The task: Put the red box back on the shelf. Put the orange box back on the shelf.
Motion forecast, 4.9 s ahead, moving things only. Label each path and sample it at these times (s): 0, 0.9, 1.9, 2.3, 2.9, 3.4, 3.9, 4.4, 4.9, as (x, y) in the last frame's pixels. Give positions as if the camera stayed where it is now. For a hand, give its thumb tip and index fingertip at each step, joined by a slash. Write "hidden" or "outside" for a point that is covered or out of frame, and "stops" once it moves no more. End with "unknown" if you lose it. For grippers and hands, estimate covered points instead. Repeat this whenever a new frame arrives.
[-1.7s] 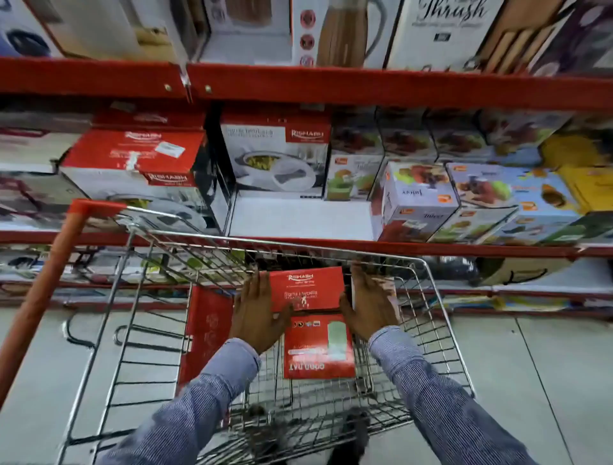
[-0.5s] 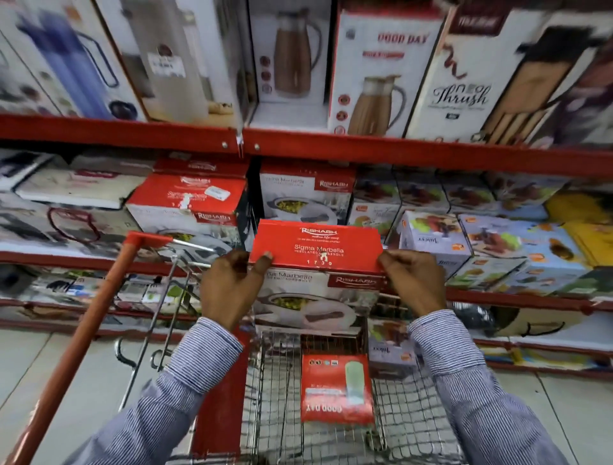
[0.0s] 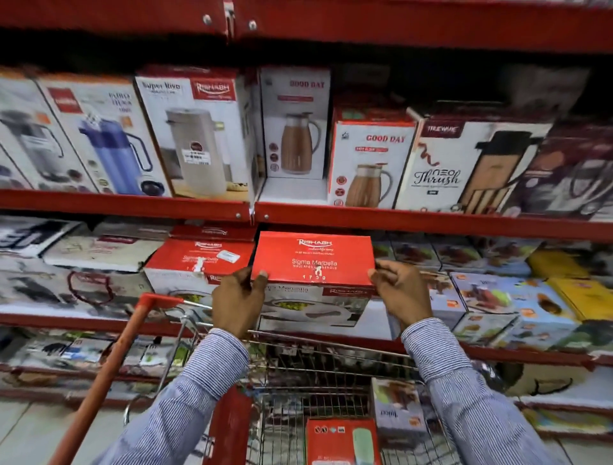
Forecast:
orange Good Day jug box: (342, 444) (342, 444) (351, 455) (351, 379) (294, 189) (279, 119) (288, 124) (291, 139) (311, 159)
left hand: (264, 269)/(265, 277) (278, 286)/(255, 271) (335, 438)/(327, 445) (314, 352)/(306, 347) (239, 134)/(238, 141) (235, 98)/(234, 84) (257, 101)/(254, 88) (273, 92)/(254, 74) (301, 162)/(280, 113)
right hand: (369, 272)/(372, 262) (350, 280)/(354, 267) (374, 438)/(369, 444) (385, 330)/(381, 319) (354, 137)/(361, 124) (335, 103)/(345, 77) (323, 110)/(339, 85) (320, 93)/(335, 79) (335, 163)/(352, 114)

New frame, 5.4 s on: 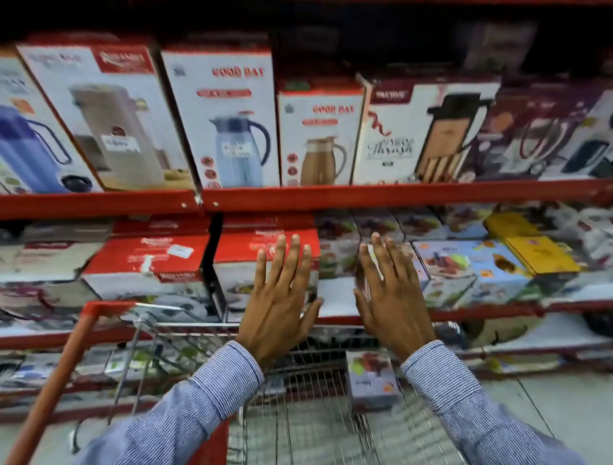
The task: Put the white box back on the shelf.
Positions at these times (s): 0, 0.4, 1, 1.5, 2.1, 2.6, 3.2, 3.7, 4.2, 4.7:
white juicer box: (372, 380) (372, 380) (369, 365) (362, 350) (354, 281) (352, 273) (347, 266) (345, 263) (346, 264) (340, 264)
left hand: (321, 298)/(305, 248) (359, 377)/(342, 335) (364, 376)/(363, 374) (344, 344)/(338, 342) (333, 282)/(322, 276) (334, 288)/(326, 272) (329, 283)/(319, 270) (329, 272)/(320, 271) (328, 274)/(320, 274) (315, 278)/(309, 277)
right hand: (357, 290)/(366, 247) (395, 364)/(395, 335) (387, 368)/(382, 374) (383, 335)/(379, 333) (378, 272)/(377, 265) (376, 279)/(375, 267) (368, 271)/(368, 265) (350, 269)/(366, 242) (356, 280)/(355, 238) (348, 281)/(350, 241)

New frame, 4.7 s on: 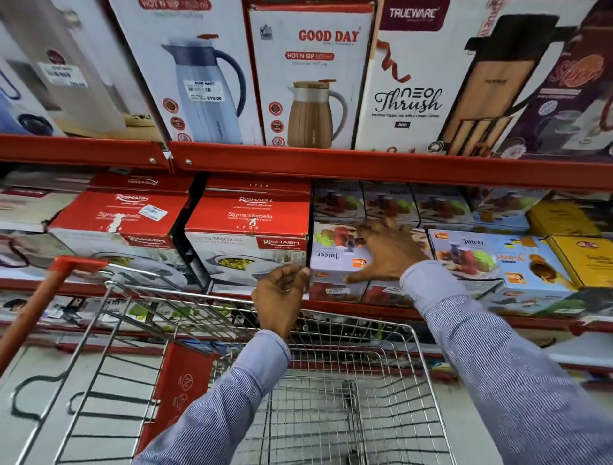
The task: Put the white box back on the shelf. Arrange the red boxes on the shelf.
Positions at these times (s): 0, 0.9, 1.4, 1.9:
red Rishabh casserole box: (249, 242) (251, 248) (244, 249) (222, 248)
left hand: (307, 272)/(302, 269) (216, 263)/(194, 239) (213, 265)/(194, 245) (146, 118)/(134, 100)
right hand: (345, 280)/(358, 233) (291, 273)/(310, 244) (289, 274)/(311, 247) (252, 134)/(269, 103)

